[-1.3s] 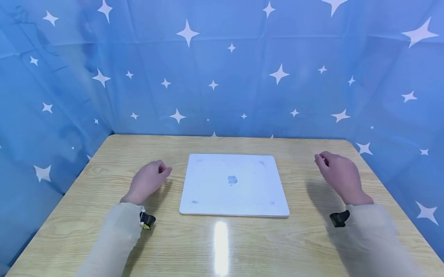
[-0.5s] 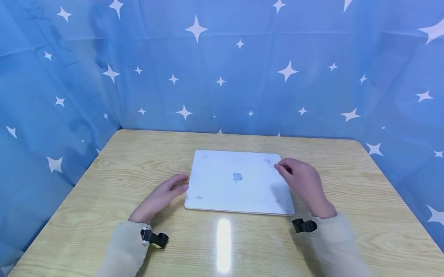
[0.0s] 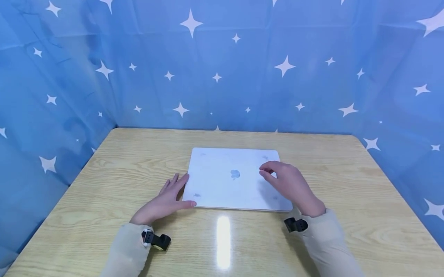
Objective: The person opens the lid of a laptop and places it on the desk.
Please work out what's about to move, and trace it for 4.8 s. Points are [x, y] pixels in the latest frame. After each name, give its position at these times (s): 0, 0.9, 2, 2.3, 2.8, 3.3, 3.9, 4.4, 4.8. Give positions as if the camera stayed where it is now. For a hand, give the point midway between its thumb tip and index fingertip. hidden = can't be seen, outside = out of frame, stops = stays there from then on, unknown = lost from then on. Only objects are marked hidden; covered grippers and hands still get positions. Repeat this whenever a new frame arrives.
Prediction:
right hand: [266, 174] [234, 203] [236, 205] [236, 205] [237, 204] [239, 202] [240, 202] [241, 197] [239, 197]

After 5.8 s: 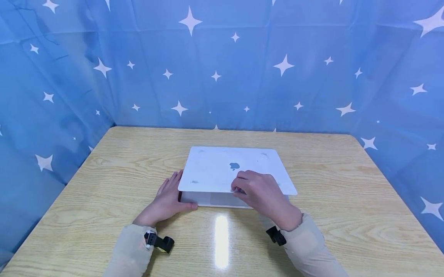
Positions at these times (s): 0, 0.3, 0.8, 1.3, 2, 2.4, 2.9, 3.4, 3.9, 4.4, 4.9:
silver laptop: [236, 173] [236, 172] [235, 171] [236, 171] [236, 169] [235, 168] [235, 166] [235, 164] [236, 162] [237, 160] [237, 158]
right hand: [239, 194] [240, 192] [240, 189] [241, 184] [242, 176] [241, 173] [243, 162] [244, 152] [244, 144] [244, 134] [244, 128]

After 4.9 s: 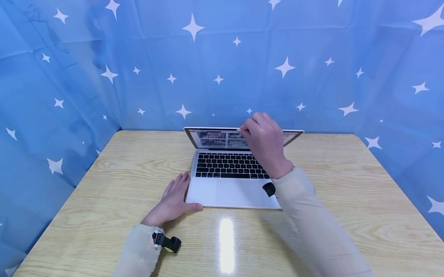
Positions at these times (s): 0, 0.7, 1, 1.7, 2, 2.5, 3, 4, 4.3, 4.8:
right hand: [247, 129] [246, 124] [246, 121] [247, 111] [246, 109] [245, 107] stops

